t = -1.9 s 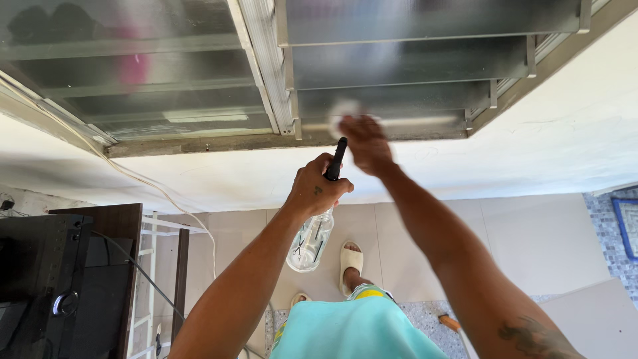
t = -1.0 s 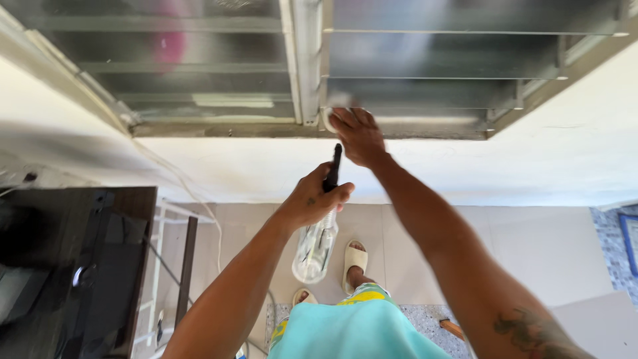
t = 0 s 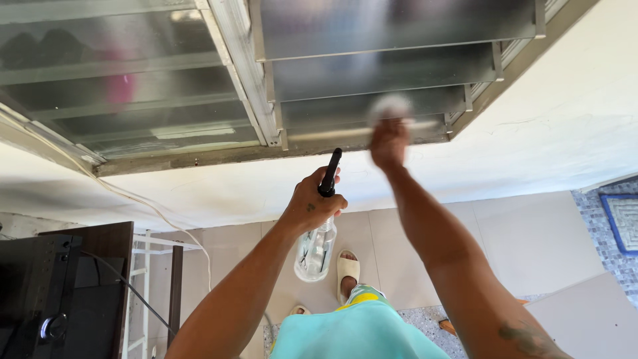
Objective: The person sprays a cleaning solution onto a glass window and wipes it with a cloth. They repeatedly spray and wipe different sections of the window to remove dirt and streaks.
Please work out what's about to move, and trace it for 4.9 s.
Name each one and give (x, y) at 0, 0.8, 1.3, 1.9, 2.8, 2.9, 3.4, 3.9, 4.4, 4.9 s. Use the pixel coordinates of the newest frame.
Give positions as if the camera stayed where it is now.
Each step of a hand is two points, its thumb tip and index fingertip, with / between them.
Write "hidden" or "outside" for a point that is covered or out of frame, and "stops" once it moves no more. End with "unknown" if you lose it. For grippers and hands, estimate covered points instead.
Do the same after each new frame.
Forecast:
clear spray bottle with black nozzle: (318, 233) (315, 232) (320, 228) (319, 220) (310, 223) (307, 223) (309, 225) (319, 225) (315, 229) (307, 231)
white wiping cloth: (391, 111) (434, 106) (421, 112) (429, 81) (447, 81) (399, 78) (354, 104) (412, 80) (416, 98) (336, 86)
left hand: (343, 203)/(337, 175) (338, 193)/(336, 172) (344, 194)/(341, 166) (355, 182)/(344, 165) (346, 182)/(332, 170) (343, 186)/(329, 170) (340, 188)/(332, 164) (354, 189)/(345, 167) (351, 192)/(343, 170) (341, 190)/(331, 168)
right hand: (377, 126)/(385, 107) (416, 124)/(414, 115) (409, 132)/(405, 121) (396, 101)/(420, 84) (420, 94)/(442, 78) (366, 99)/(395, 77) (358, 130)/(352, 109) (397, 101)/(404, 83) (441, 96)/(452, 91) (327, 116)/(331, 103)

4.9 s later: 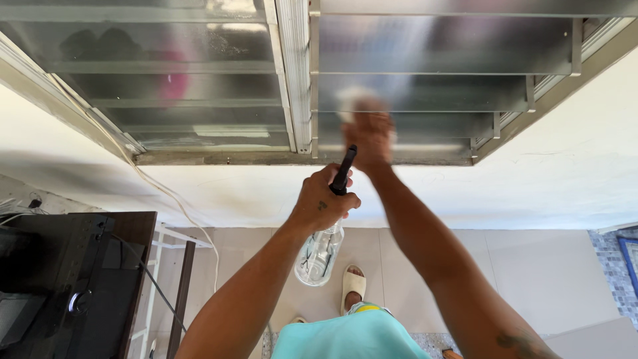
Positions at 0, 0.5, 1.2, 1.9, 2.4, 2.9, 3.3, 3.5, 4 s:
clear spray bottle with black nozzle: (322, 237) (332, 238) (338, 231) (316, 226) (325, 221) (336, 220) (332, 220) stops
white wiping cloth: (359, 106) (448, 123) (364, 131) (456, 88) (363, 95) (438, 88) (447, 100) (477, 80) (388, 93)
left hand: (358, 201)/(350, 181) (372, 207)/(364, 185) (378, 197)/(371, 174) (356, 183)/(346, 168) (364, 183)/(357, 162) (377, 184)/(371, 163) (374, 185)/(369, 162) (369, 186)/(363, 166) (372, 182)/(366, 158)
right hand: (348, 133)/(352, 121) (451, 151)/(443, 137) (365, 142)/(357, 128) (431, 84)/(450, 65) (350, 112)/(346, 84) (442, 103)/(444, 88) (462, 106)/(447, 88) (448, 87)/(477, 69) (382, 105)/(376, 82)

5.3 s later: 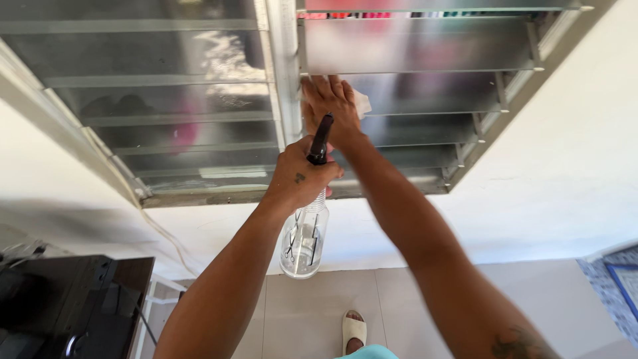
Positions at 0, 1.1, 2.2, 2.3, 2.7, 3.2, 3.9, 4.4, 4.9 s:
clear spray bottle with black nozzle: (306, 219) (353, 220) (356, 216) (361, 211) (359, 196) (316, 207) (346, 210) (331, 214) (317, 180)
white wiping cloth: (347, 102) (466, 80) (459, 88) (430, 107) (494, 50) (348, 60) (502, 41) (343, 47) (497, 2)
left hand: (341, 170)/(332, 156) (395, 176)/(383, 157) (398, 171)/(387, 153) (404, 164)/(392, 149) (399, 139)/(383, 134) (347, 151)/(338, 136) (391, 162)/(380, 143) (372, 152)/(360, 135) (365, 97)/(349, 104)
right hand: (306, 108)/(306, 85) (456, 91)/(469, 68) (454, 102)/(445, 85) (446, 117)/(434, 103) (500, 62)/(506, 36) (300, 56)/(311, 27) (488, 62)/(498, 40) (319, 68)/(314, 52) (493, 23)/outside

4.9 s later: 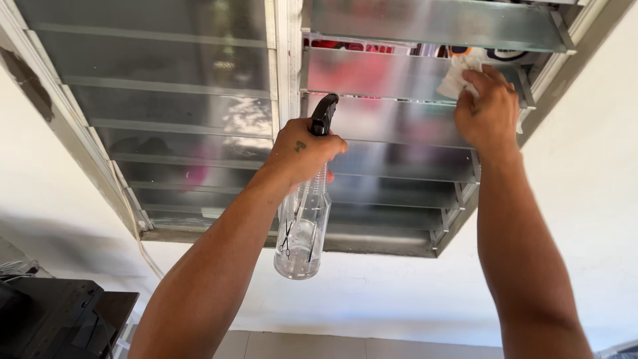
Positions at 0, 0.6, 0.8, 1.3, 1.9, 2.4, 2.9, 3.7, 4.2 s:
clear spray bottle with black nozzle: (305, 209) (292, 200) (308, 197) (319, 206) (283, 197) (271, 183) (288, 179) (302, 212) (277, 238)
white wiping cloth: (465, 78) (348, 69) (375, 74) (477, 73) (449, 23) (407, 20) (373, 12) (530, 28) (406, 35)
left hand: (347, 144)/(337, 149) (339, 140)/(325, 125) (365, 141)/(348, 130) (384, 149)/(359, 144) (340, 130)/(314, 128) (318, 105)/(293, 109) (342, 112)/(327, 99) (365, 155)/(341, 149) (321, 181)/(305, 176)
right hand: (462, 93)/(462, 76) (307, 88)/(309, 61) (366, 103)/(360, 77) (434, 69)/(477, 54) (464, 46)/(459, 20) (358, 17)/outside (354, 25)/(360, 5) (526, 35)/(522, 25) (405, 62)/(405, 34)

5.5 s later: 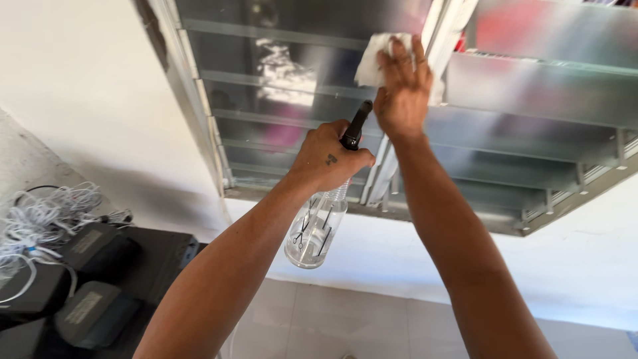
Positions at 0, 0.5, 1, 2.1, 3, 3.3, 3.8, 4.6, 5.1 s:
clear spray bottle with black nozzle: (321, 210) (280, 222) (280, 220) (283, 208) (209, 211) (240, 211) (247, 220) (225, 232) (254, 231)
white wiping cloth: (391, 63) (364, 148) (358, 135) (396, 114) (254, 96) (282, 105) (378, 114) (294, 111) (370, 140)
frosted glass louver window slats: (294, 138) (296, 131) (296, 136) (301, 111) (288, 122) stops
left hand: (371, 159)/(353, 153) (326, 179)/(308, 176) (324, 177)/(314, 166) (325, 162)/(311, 161) (239, 157)/(234, 149) (274, 158)/(267, 150) (285, 173)/(278, 163) (257, 178)/(250, 174) (280, 181)/(271, 185)
right hand: (397, 84)/(382, 55) (361, 138)/(368, 136) (380, 103)/(361, 113) (403, 127)/(406, 104) (211, 114)/(216, 86) (270, 142)/(256, 105) (346, 116)/(372, 96) (291, 128)/(277, 122) (361, 152)/(362, 133)

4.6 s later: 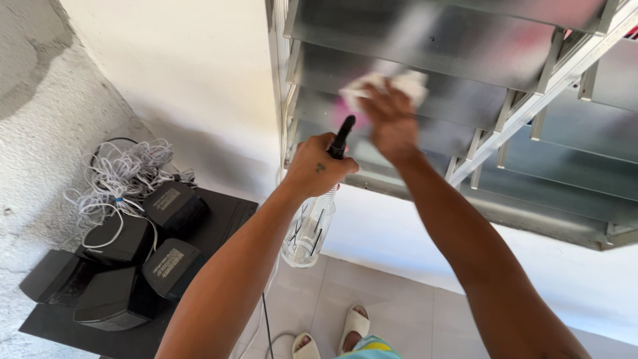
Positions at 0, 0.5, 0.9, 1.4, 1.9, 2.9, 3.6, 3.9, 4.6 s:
clear spray bottle with black nozzle: (311, 216) (328, 215) (305, 215) (318, 214) (318, 237) (310, 217) (338, 236) (324, 237) (332, 226)
white wiping cloth: (385, 92) (454, 133) (354, 98) (394, 114) (408, 153) (336, 125) (408, 175) (397, 158) (403, 160)
left hand: (352, 165)/(342, 159) (360, 167)/(350, 169) (338, 173)/(328, 164) (354, 171)/(344, 162) (357, 197)/(343, 194) (339, 182)/(334, 168) (369, 201)/(359, 201) (353, 203)/(344, 196) (362, 194)/(351, 190)
right hand: (377, 111)/(363, 102) (441, 144)/(446, 124) (316, 116)/(332, 90) (363, 137)/(367, 107) (406, 163)/(395, 157) (318, 152)/(318, 125) (415, 187)/(408, 176) (369, 169)/(384, 153) (395, 182)/(388, 156)

